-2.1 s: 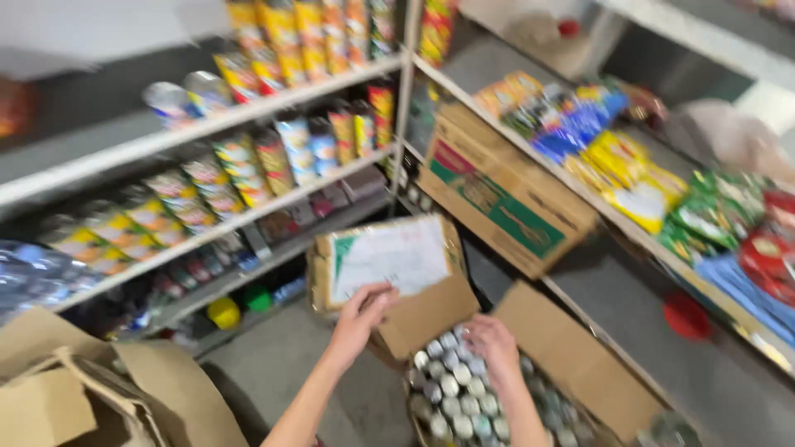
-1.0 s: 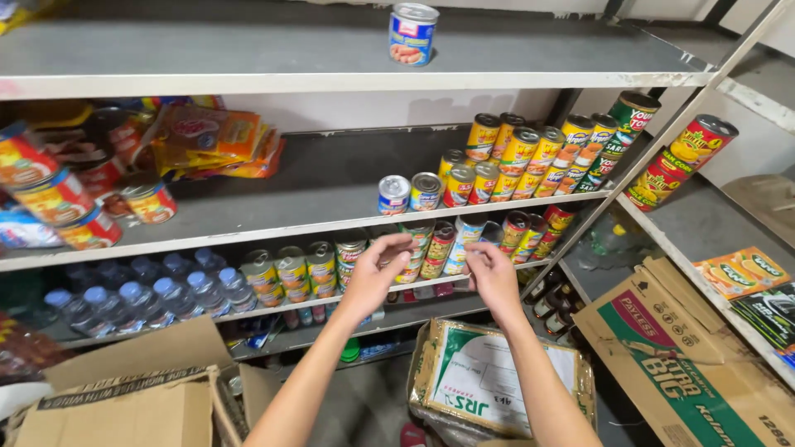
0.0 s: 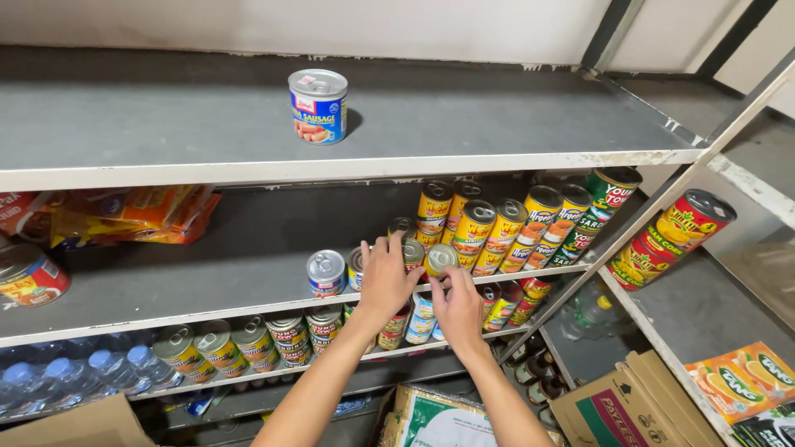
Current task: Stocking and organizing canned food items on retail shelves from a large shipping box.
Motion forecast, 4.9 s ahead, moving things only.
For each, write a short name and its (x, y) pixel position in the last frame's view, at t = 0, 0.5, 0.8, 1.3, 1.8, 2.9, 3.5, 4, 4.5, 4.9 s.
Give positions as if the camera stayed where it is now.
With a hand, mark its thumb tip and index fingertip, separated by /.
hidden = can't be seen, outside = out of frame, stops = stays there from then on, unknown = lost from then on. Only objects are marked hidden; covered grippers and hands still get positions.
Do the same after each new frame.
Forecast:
red and yellow 555 sardine can: (411, 256) (409, 249) (396, 257) (380, 363) outside outside outside outside outside outside
red and yellow sardine can: (440, 262) (445, 280) (450, 289) (471, 437) outside outside outside outside outside outside
left hand: (421, 271)/(401, 231) (424, 265)/(394, 223) (400, 252)/(389, 227) (358, 328)/(394, 349) outside outside outside outside outside outside
right hand: (432, 281)/(443, 272) (432, 296)/(447, 299) (449, 305)/(469, 305) (517, 426)/(480, 413) outside outside outside outside outside outside

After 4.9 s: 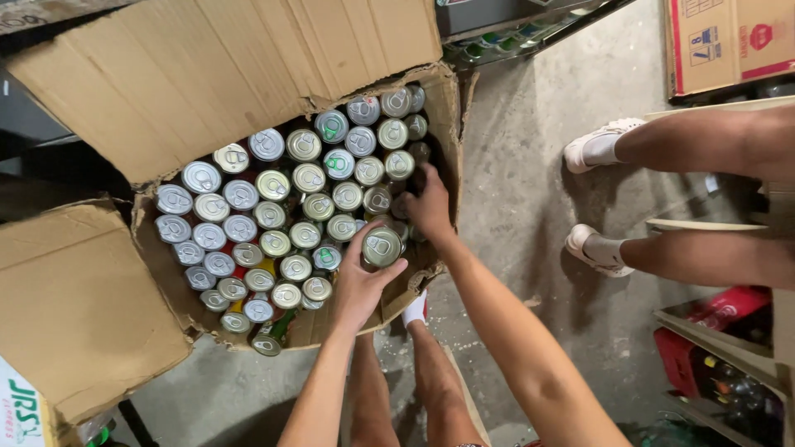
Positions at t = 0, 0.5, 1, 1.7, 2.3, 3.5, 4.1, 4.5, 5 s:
red and yellow 555 sardine can: (381, 246) (420, 221) (411, 193) (404, 194) (399, 188) hidden hidden hidden hidden
left hand: (406, 263)/(383, 223) (436, 240)/(404, 199) (423, 227)/(394, 199) (418, 229)/(388, 201) (416, 231)/(388, 204) (233, 402)/(220, 351) outside unknown
right hand: (406, 194)/(422, 162) (413, 240)/(433, 200) (409, 207)/(415, 174) (415, 211)/(414, 175) (410, 203)/(409, 170) (311, 366)/(310, 308) outside unknown

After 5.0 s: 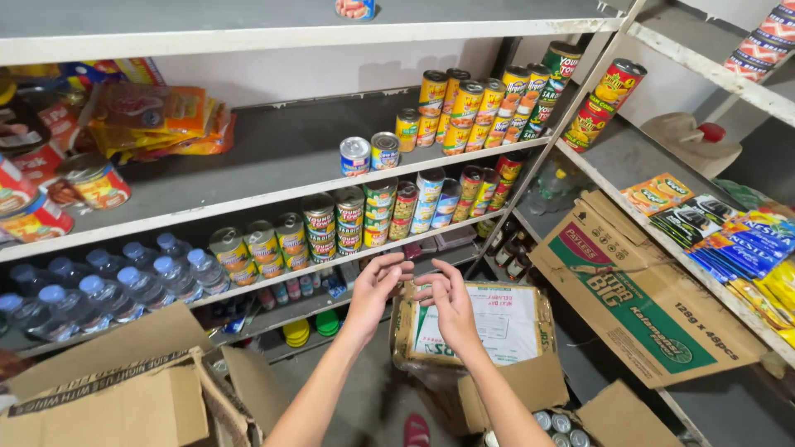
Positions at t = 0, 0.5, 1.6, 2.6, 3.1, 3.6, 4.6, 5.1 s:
yellow and green San Marino tuna can: (406, 129) (406, 129) (407, 152) (386, 187) (380, 194) (372, 234) (494, 347) (627, 428)
yellow Wow Ulam menudo can: (432, 91) (432, 91) (432, 91) (430, 90) (430, 109) (429, 205) (564, 386) outside
left hand: (396, 269)/(401, 257) (392, 175)/(395, 167) (419, 133)/(403, 114) (366, 146)/(398, 154) (361, 160)/(391, 167) (351, 201)/(392, 213) (491, 311)/(526, 336) (671, 428)/(677, 417)
right hand: (436, 280)/(433, 262) (420, 154)/(421, 137) (427, 127)/(430, 125) (438, 95)/(435, 76) (435, 100)/(450, 77) (454, 170)/(417, 182) (608, 365)/(571, 353) outside

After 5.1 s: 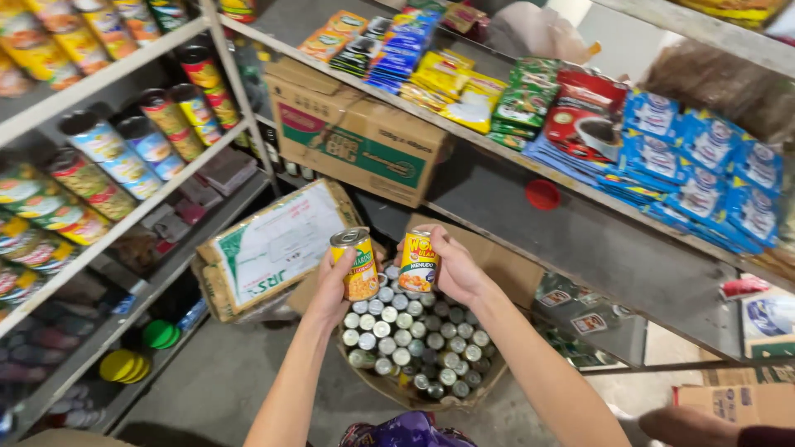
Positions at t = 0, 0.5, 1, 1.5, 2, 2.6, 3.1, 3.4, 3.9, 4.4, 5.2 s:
yellow and green San Marino tuna can: (355, 263) (471, 277) (488, 306) (486, 332) (488, 333) (485, 337) (487, 344) (490, 341) (491, 338) (504, 335) (505, 328)
yellow Wow Ulam menudo can: (419, 260) (529, 270) (540, 304) (522, 323) (513, 316) stops
left hand: (350, 247)/(365, 234) (482, 271)/(474, 252) (500, 312)/(488, 291) (499, 338)/(485, 325) (500, 338)/(486, 326) (496, 342)/(483, 332) (497, 349)/(485, 337) (502, 346)/(488, 336) (498, 347)/(492, 327) (504, 356)/(496, 338) (492, 360)/(486, 346)
right hand: (438, 227)/(415, 231) (526, 265)/(520, 245) (532, 311)/(546, 292) (520, 335)/(527, 317) (515, 327)/(519, 312) (515, 327)/(519, 314) (517, 321)/(518, 316) (519, 328)/(521, 315) (500, 351)/(502, 333) (504, 346)/(508, 327) (510, 339)/(511, 324)

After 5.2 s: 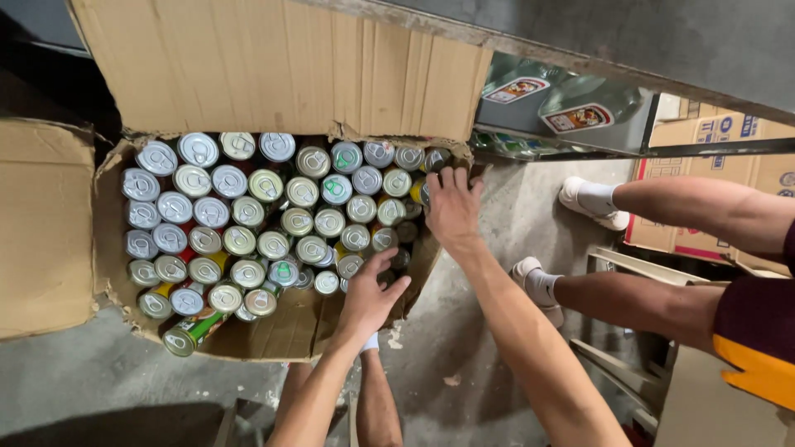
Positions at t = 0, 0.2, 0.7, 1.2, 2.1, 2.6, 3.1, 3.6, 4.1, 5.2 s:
left hand: (407, 280)/(394, 249) (404, 282)/(391, 252) (401, 282)/(387, 254) (399, 290)/(385, 264) (342, 280)/(338, 250) outside unknown
right hand: (436, 210)/(433, 183) (434, 205)/(430, 183) (419, 207)/(425, 180) (418, 211)/(430, 180) (383, 249)/(394, 227) outside/(143, 425) unknown

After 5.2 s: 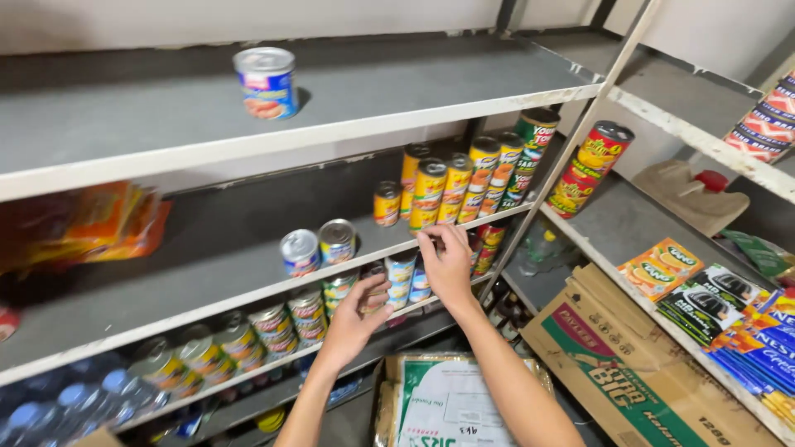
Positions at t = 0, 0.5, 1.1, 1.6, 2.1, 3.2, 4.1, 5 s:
yellow Wow Ulam afritada can: (430, 180) (429, 184) (414, 221) (402, 274) (394, 278) outside outside outside
yellow Wow Ulam afritada can: (424, 214) (424, 214) (424, 214) (424, 214) (424, 228) outside outside outside
left hand: (390, 309)/(383, 279) (419, 242)/(411, 218) (423, 225)/(416, 207) (392, 249)/(410, 253) (381, 251)/(406, 260) (417, 429)/outside outside outside
right hand: (423, 235)/(426, 231) (443, 185)/(442, 172) (436, 210)/(438, 205) (426, 234)/(431, 205) (425, 241)/(431, 225) outside outside outside

